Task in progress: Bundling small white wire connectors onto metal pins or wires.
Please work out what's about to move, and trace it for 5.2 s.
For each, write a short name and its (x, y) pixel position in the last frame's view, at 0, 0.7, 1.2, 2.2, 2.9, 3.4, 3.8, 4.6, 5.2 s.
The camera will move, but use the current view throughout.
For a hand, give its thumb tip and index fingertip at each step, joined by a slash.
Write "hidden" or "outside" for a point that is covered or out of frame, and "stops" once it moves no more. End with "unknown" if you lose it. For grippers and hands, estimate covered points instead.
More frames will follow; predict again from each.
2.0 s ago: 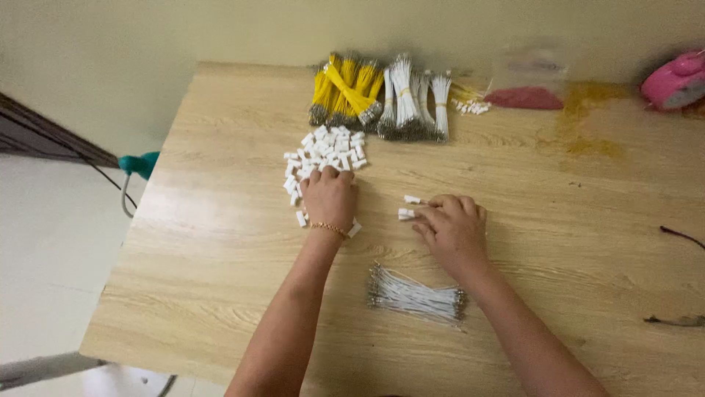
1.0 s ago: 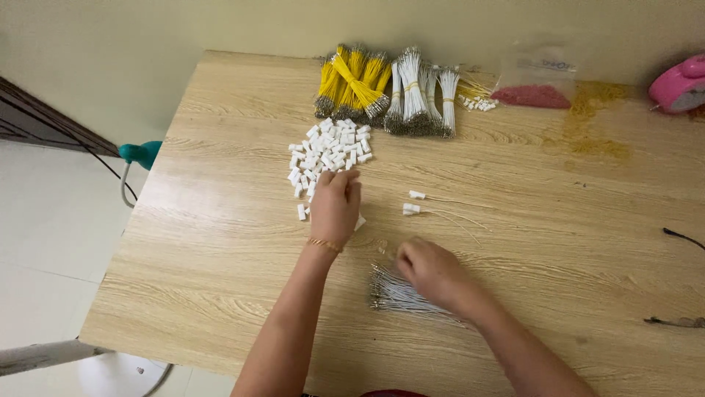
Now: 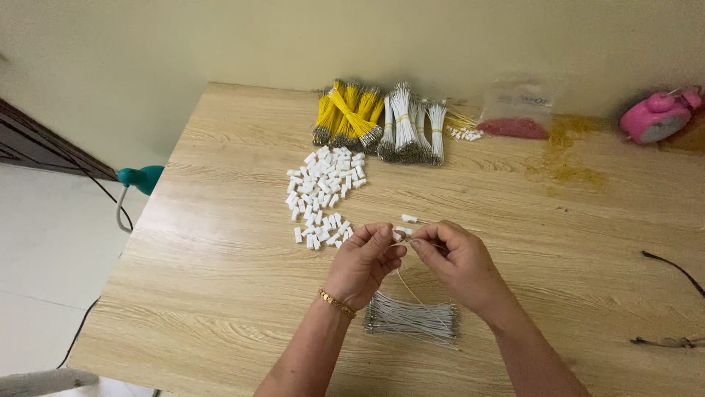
small white connector: (395, 236) (399, 234) (397, 232) (401, 233) (404, 234) (405, 230) (404, 216) stops
thin white wire: (431, 245) (433, 243) (431, 238) (433, 240) (433, 241) (432, 237) (434, 235) (438, 229) (438, 229)
thin white wire: (409, 288) (409, 288) (409, 288) (409, 288) (409, 288) (409, 288) (409, 288) (435, 267) (433, 252)
left hand: (383, 229)/(389, 230) (383, 226)/(390, 231) (384, 224)/(389, 228) (387, 225)/(391, 231) (390, 228)/(393, 231) (396, 226)/(396, 224) (345, 228)/(342, 218) (353, 244)/(355, 245) (350, 245)/(351, 237)
right hand: (417, 245)/(416, 242) (416, 242)/(421, 238) (415, 238)/(425, 238) (415, 241)/(419, 235) (417, 241)/(421, 238) (414, 237)/(418, 237) (417, 229)/(422, 221) (407, 260)/(413, 269) (413, 250)/(415, 246)

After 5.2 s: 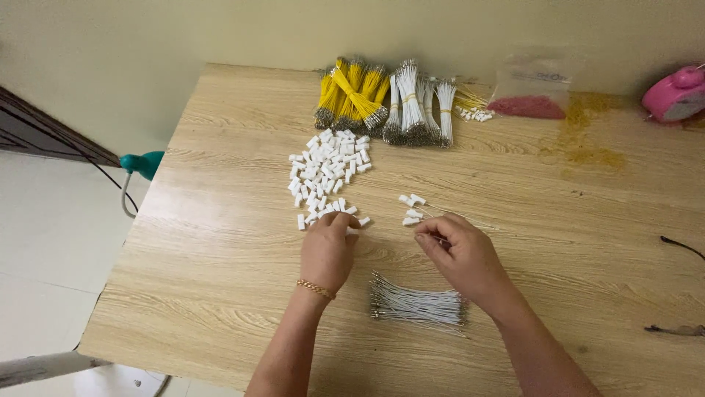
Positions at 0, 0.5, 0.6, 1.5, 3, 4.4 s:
small white connector: (352, 230) (396, 223) (394, 221) (398, 228) (403, 209) (403, 209)
thin white wire: (441, 240) (437, 233) (436, 232) (435, 235) (442, 216) hidden
small bunch of white wires: hidden hidden hidden hidden (411, 295) (435, 238)
left hand: (354, 234)/(355, 225) (385, 224)/(391, 212) (382, 222)/(389, 211) (386, 224)/(391, 228) (369, 213)/(365, 211) (405, 237)/(409, 236)
right hand: (419, 238)/(421, 234) (419, 235)/(419, 229) (419, 234)/(421, 229) (418, 237)/(420, 232) (387, 302)/(400, 297) (420, 241)/(416, 238)

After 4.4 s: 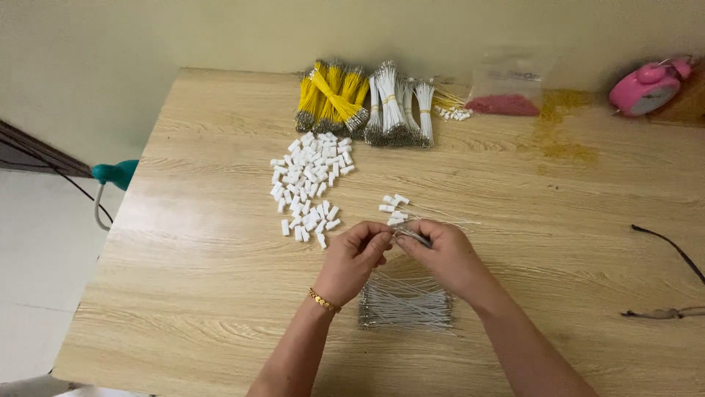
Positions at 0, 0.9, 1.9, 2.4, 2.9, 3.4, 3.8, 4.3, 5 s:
small white connector: hidden (388, 224) (391, 232) (369, 227) stops
small bunch of white wires: (416, 236) (421, 227) (418, 234) (436, 214) (419, 226) (419, 227) (423, 228) (421, 229) (418, 232)
left hand: (387, 236)/(391, 235) (374, 222)/(388, 217) (378, 223)/(386, 226) (363, 214)/(355, 200) (334, 213)/(329, 213) (362, 217)/(367, 212) (362, 220)/(382, 222) (367, 220)/(383, 224) (368, 219)/(382, 221)
right hand: (401, 240)/(398, 237) (407, 233)/(409, 221) (401, 239)/(404, 236) (427, 211)/(423, 211) (402, 228)/(399, 230) (402, 232)/(396, 232) (406, 231)/(402, 227) (402, 235)/(404, 232) (399, 234)/(400, 236)

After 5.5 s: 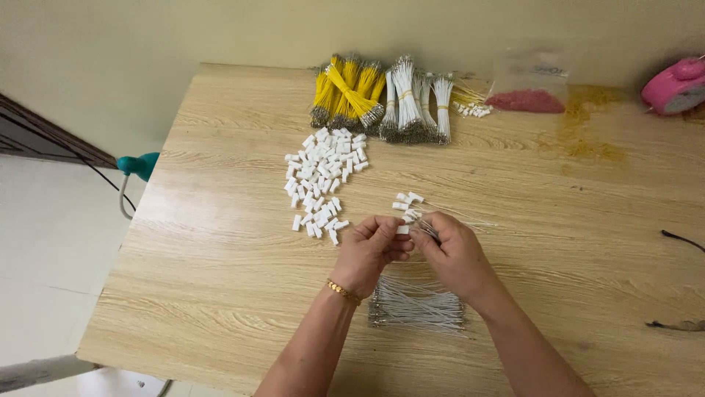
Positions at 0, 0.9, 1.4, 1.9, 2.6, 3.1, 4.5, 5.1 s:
small white connector: (402, 229) (379, 201) stops
small white connector: hidden hidden (377, 221) (379, 217) (394, 229) (395, 231) (398, 224) hidden
small bunch of white wires: (430, 232) (407, 254) (418, 225) (423, 229) (426, 223) (424, 227) (419, 229) (433, 223)
left hand: (390, 220)/(400, 224) (346, 221)/(341, 217) (372, 221)/(378, 209) (381, 223)/(388, 206) (384, 229)/(398, 221) (383, 227)/(394, 227) (334, 232)/(330, 222) (390, 232)/(394, 220)
right hand: (414, 233)/(419, 232) (377, 261)/(392, 261) (407, 230)/(406, 218) (402, 234)/(402, 229) (412, 231)/(417, 224) (408, 236)/(409, 229) (410, 234)/(414, 234) (413, 228)/(412, 223)

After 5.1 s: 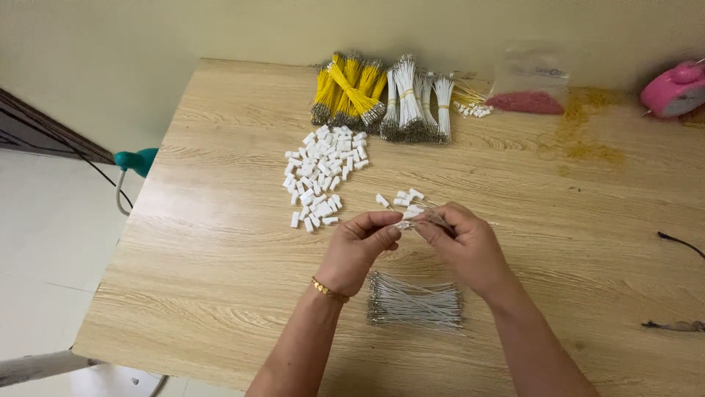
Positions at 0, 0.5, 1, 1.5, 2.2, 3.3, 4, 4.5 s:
left hand: (394, 231)/(399, 219) (389, 228)/(396, 216) (399, 234)/(413, 216) (387, 221)/(392, 213) (389, 220)/(392, 213) (396, 227)/(393, 217) (341, 224)/(339, 211) (340, 225)/(339, 219)

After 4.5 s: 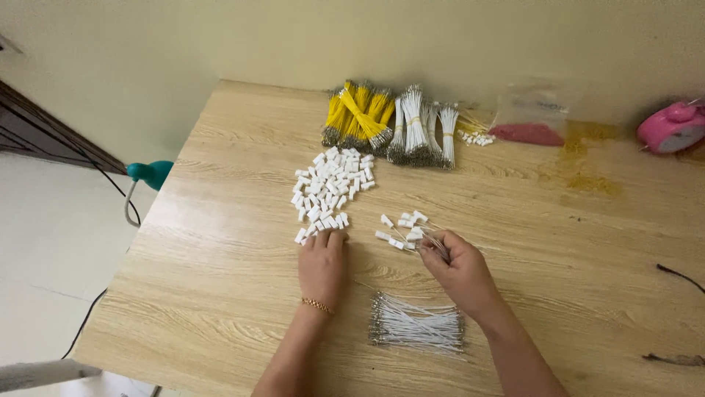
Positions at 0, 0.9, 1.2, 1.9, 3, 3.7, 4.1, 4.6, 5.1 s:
small white connector: hidden (408, 247) (402, 246) (406, 247) (390, 262) hidden hidden hidden hidden
left hand: (344, 242)/(343, 236) (400, 247)/(404, 250) (392, 242)/(400, 241) (396, 247)/(401, 244) (357, 232)/(340, 216) (401, 244)/(408, 230) (397, 244)/(407, 237) (380, 232)/(389, 224) (385, 237)/(391, 235)

